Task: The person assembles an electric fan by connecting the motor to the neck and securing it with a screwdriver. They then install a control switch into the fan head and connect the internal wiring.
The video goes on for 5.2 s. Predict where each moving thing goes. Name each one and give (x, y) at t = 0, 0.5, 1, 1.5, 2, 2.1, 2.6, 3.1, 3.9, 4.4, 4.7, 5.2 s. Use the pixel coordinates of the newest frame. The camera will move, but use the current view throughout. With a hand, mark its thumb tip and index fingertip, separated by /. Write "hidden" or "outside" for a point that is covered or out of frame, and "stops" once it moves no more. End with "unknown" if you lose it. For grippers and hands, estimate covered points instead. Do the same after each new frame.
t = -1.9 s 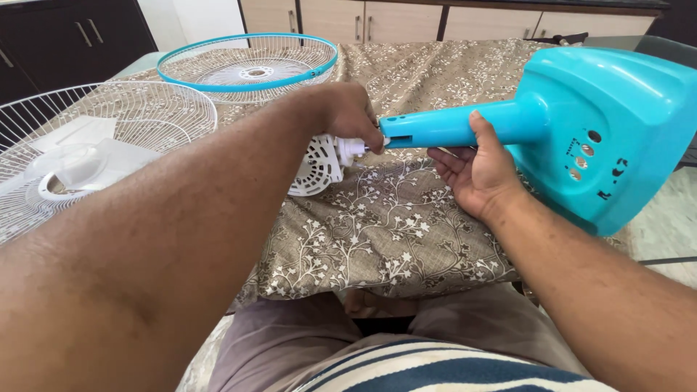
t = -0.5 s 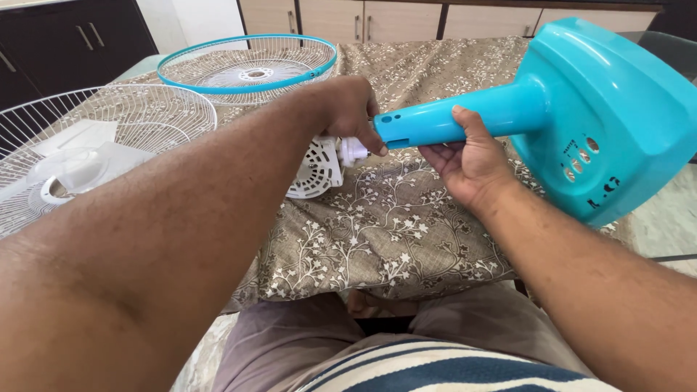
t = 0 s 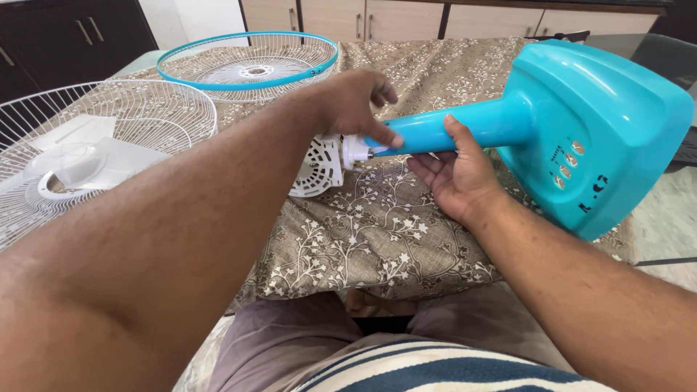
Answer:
turquoise fan base with neck: (555, 128) (549, 126) (565, 131) (555, 134) (547, 135) (547, 133) (550, 134) (567, 129) (571, 119) (563, 120) (559, 122) (554, 125)
white fan motor: (320, 163) (320, 163) (306, 141) (302, 137) (302, 138) (301, 137) (308, 139) (323, 136) (321, 119) (322, 127) (318, 142) (319, 147)
left hand: (398, 148)/(390, 99) (378, 131)/(386, 156) (356, 128)/(379, 132) (388, 140)/(387, 154) (281, 159)/(292, 174) (291, 156)/(303, 172) (304, 138)/(317, 178) (332, 159)/(350, 193) (332, 175)/(347, 194) (329, 167)/(345, 190) (323, 155)/(337, 192) (320, 152)/(333, 189)
right hand: (450, 119)/(435, 126) (463, 116)/(438, 126) (463, 123)/(443, 123) (462, 120)/(444, 123) (463, 118)/(440, 126) (465, 118)/(440, 125) (470, 116)/(442, 124) (526, 116)/(455, 118) (523, 118)/(474, 109) (507, 113)/(464, 114) (488, 113)/(459, 117) (488, 113)/(455, 119)

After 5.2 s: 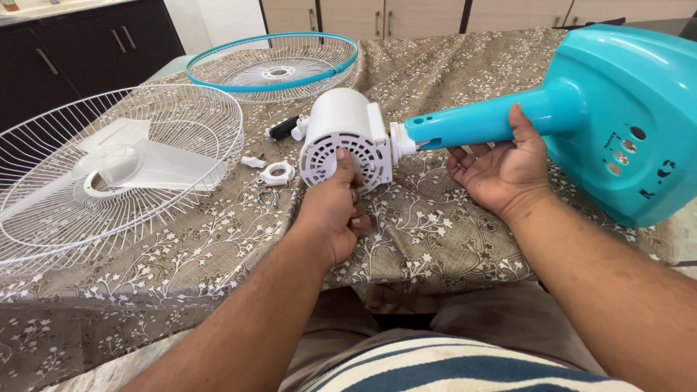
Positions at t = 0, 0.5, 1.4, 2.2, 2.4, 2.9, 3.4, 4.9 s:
small metal bolt: hidden hidden hidden hidden hidden (407, 172) (432, 159) hidden
left hand: (343, 148)/(356, 184) (351, 154)/(360, 178) (279, 186)/(271, 173) (285, 192)/(281, 188) (284, 192)/(277, 192) (399, 168)/(396, 162) (433, 170)/(427, 168) (430, 153)/(439, 151)
right hand: (517, 105)/(480, 112) (514, 105)/(475, 118) (402, 195)/(403, 188) (405, 189)/(403, 185) (405, 189)/(403, 186) (428, 164)/(417, 175) (447, 162)/(438, 155) (413, 121)/(420, 115)

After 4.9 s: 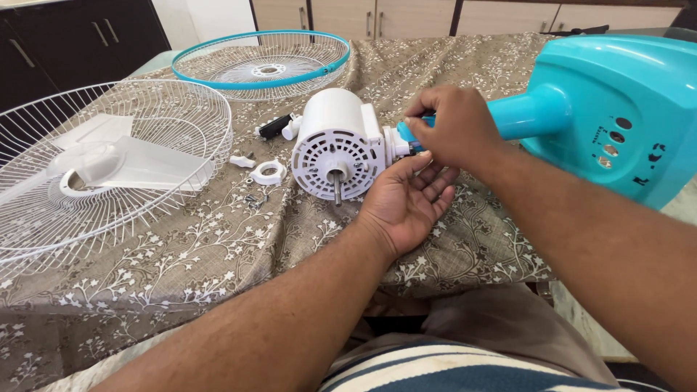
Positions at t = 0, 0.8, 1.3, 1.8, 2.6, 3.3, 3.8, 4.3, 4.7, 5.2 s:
green screwdriver: (505, 164) (505, 164) (505, 164) (505, 164) (505, 164) (508, 170) (512, 161) (515, 152) (519, 145) (517, 145)
left hand: (425, 155)/(433, 153) (457, 155)/(467, 172) (256, 137)/(257, 142) (250, 192)/(250, 190) (268, 102)/(274, 93) (432, 176)/(439, 175) (434, 157)/(429, 148) (430, 162)/(424, 147) stops
right hand: (408, 122)/(414, 115) (445, 138)/(440, 155) (419, 159)/(423, 168) (412, 168)/(424, 180) (414, 167)/(425, 179) (473, 168)/(491, 162) (465, 177)/(482, 169) (463, 178)/(478, 174) (462, 179)/(476, 177) (462, 181)/(475, 179)

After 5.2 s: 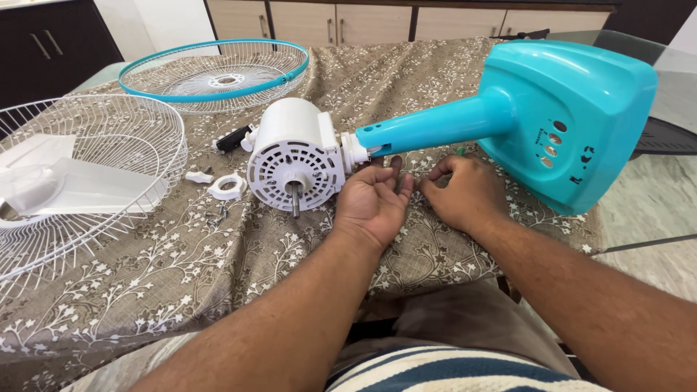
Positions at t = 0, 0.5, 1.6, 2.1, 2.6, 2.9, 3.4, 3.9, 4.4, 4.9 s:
green screwdriver: (462, 151) (458, 155) (432, 166) (385, 133) stops
right hand: (422, 186)/(435, 184) (421, 188)/(435, 185) (427, 172)/(423, 158) (383, 151)/(371, 131) (386, 158)/(372, 129) (389, 159)/(373, 131) (388, 157)/(373, 129) stops

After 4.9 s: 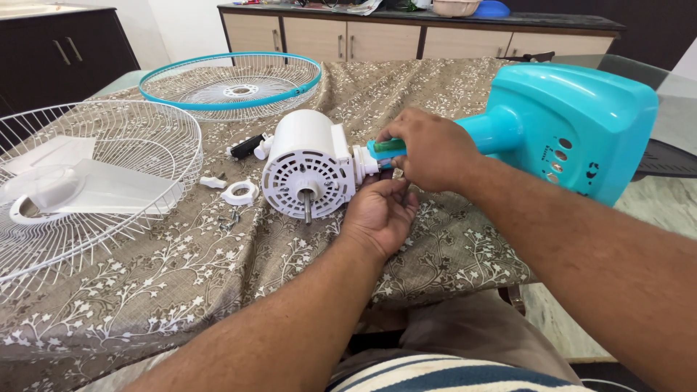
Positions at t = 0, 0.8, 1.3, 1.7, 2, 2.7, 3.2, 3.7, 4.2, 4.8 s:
turquoise fan base with neck: (538, 133) (535, 136) (533, 136) (542, 121) stops
green screwdriver: (392, 145) (392, 145) (392, 148) (418, 92) (397, 78) (375, 90) (378, 92) (374, 101) (384, 99) (377, 99)
left hand: (401, 180)/(392, 162) (396, 169)/(395, 161) (388, 179)/(386, 174) (387, 183)/(381, 176) stops
right hand: (396, 166)/(383, 142) (398, 167)/(383, 143) (395, 170)/(381, 144) (400, 70)/(390, 81) (387, 65)/(391, 67) (364, 84)/(367, 51) (370, 69)/(374, 50) (361, 75)/(371, 68) (373, 74)/(384, 66) (366, 78)/(374, 67)

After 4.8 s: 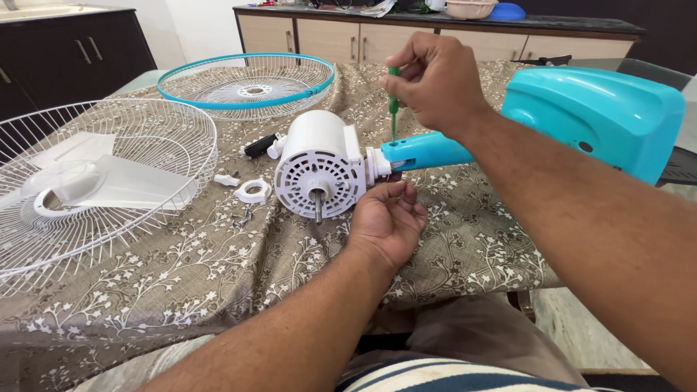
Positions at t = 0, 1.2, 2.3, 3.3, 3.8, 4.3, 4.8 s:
right hand: (383, 80)/(391, 69) (393, 94)/(405, 61) (397, 89)/(407, 56) (383, 106)/(397, 63) (373, 105)/(377, 63) (393, 95)/(388, 60) (389, 98)/(391, 61)

